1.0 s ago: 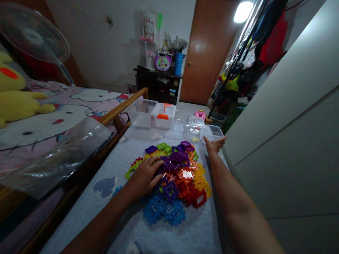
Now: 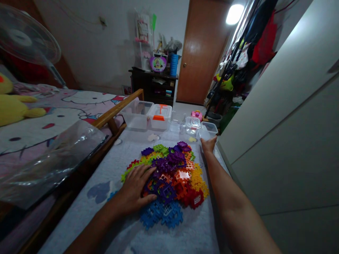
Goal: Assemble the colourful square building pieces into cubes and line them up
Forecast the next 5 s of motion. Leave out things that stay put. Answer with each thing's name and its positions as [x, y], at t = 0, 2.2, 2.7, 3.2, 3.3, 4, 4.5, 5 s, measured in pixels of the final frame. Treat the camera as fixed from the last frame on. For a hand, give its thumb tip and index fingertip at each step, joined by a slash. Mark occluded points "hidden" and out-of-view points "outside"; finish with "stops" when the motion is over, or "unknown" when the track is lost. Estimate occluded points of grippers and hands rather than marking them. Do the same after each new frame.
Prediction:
left hand: [154, 194]/[156, 169] [172, 160]/[173, 149] [178, 149]/[172, 148] [158, 175]/[158, 151] [155, 187]/[158, 155] [160, 164]/[158, 150] [164, 160]/[160, 149] [161, 160]/[158, 149]
right hand: [201, 138]/[215, 134] [202, 140]/[214, 134] [205, 141]/[213, 136] [181, 144]/[183, 144] [179, 148]/[180, 147] [195, 148]/[197, 143] stops

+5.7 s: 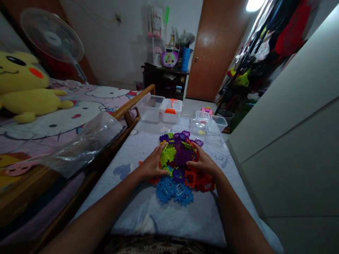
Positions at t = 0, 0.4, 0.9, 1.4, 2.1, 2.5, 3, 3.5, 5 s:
left hand: [169, 174]/[168, 142] [174, 171]/[171, 138] [170, 158]/[163, 133] [160, 184]/[159, 151] [174, 164]/[171, 141] [156, 186]/[156, 154] [160, 189]/[159, 159] [167, 178]/[171, 152] [166, 155]/[161, 136]

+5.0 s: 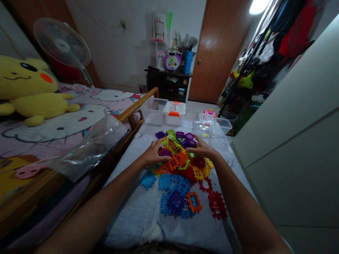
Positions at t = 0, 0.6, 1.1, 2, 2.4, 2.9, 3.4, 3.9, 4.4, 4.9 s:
pile of colourful building pieces: [180, 167] [179, 170] [180, 171] [179, 173] [180, 177] [181, 175] [180, 172] stops
left hand: [171, 159]/[165, 139] [177, 160]/[174, 136] [169, 145]/[169, 140] [175, 147]/[181, 132] [177, 152]/[185, 137] [163, 212]/[171, 167] [178, 200]/[181, 165] [165, 179]/[168, 159] [171, 206]/[177, 169] [177, 196]/[180, 165]
right hand: [186, 150]/[190, 136] [179, 153]/[184, 134] [197, 151]/[197, 151] [183, 142]/[180, 139] [184, 149]/[180, 147] [199, 188]/[202, 158] [189, 174]/[186, 157] [191, 199]/[195, 168] [190, 207]/[182, 177] [186, 194]/[185, 168]

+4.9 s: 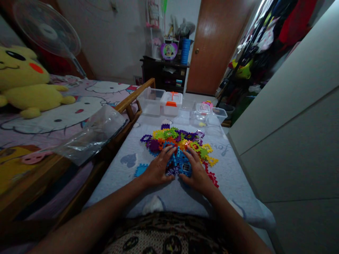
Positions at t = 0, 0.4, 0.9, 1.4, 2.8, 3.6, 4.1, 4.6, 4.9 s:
left hand: [175, 176]/[177, 149] [179, 166]/[180, 139] [176, 138]/[179, 126] [169, 138]/[165, 127] [164, 171]/[163, 141] [175, 147]/[169, 125] [172, 138]/[167, 124] [162, 124]/[161, 124] [172, 126]/[170, 127]
right hand: [183, 174]/[182, 152] [179, 163]/[182, 146] [184, 137]/[187, 131] [188, 145]/[195, 134] [187, 165]/[190, 137] [181, 145]/[186, 128] [189, 137]/[189, 138] [190, 127]/[193, 125] [183, 128]/[185, 131]

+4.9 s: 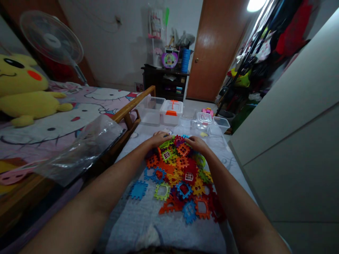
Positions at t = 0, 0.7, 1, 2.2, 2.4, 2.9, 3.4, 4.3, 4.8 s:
left hand: [172, 137]/[170, 138] [162, 165]/[163, 148] [146, 209]/[149, 166] [155, 149]/[160, 141] [155, 153]/[159, 146] [156, 194]/[154, 162] [162, 199]/[162, 167] [186, 206]/[192, 182] [183, 199]/[190, 173]
right hand: [184, 140]/[186, 143] [187, 138]/[188, 135] [174, 141]/[175, 143] [173, 141]/[166, 140] [184, 150]/[175, 149] [194, 166]/[195, 153] [202, 181]/[202, 161] [205, 198]/[203, 180] [191, 176]/[190, 165]

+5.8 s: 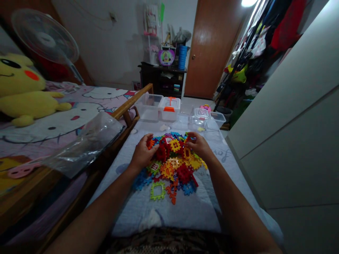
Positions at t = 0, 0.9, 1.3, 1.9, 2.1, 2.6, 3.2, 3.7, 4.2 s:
left hand: [158, 144]/[154, 135] [155, 146]/[155, 142] [153, 146]/[153, 141] [154, 147]/[154, 140] [154, 147]/[154, 140] [155, 147]/[154, 140] [153, 146]/[154, 141] stops
right hand: [186, 144]/[185, 136] [172, 147]/[170, 135] [180, 132]/[176, 129] [172, 137]/[172, 139] [175, 141]/[176, 144] [171, 155]/[171, 147] [201, 147]/[198, 141] [186, 153]/[187, 149] [193, 144]/[199, 134]

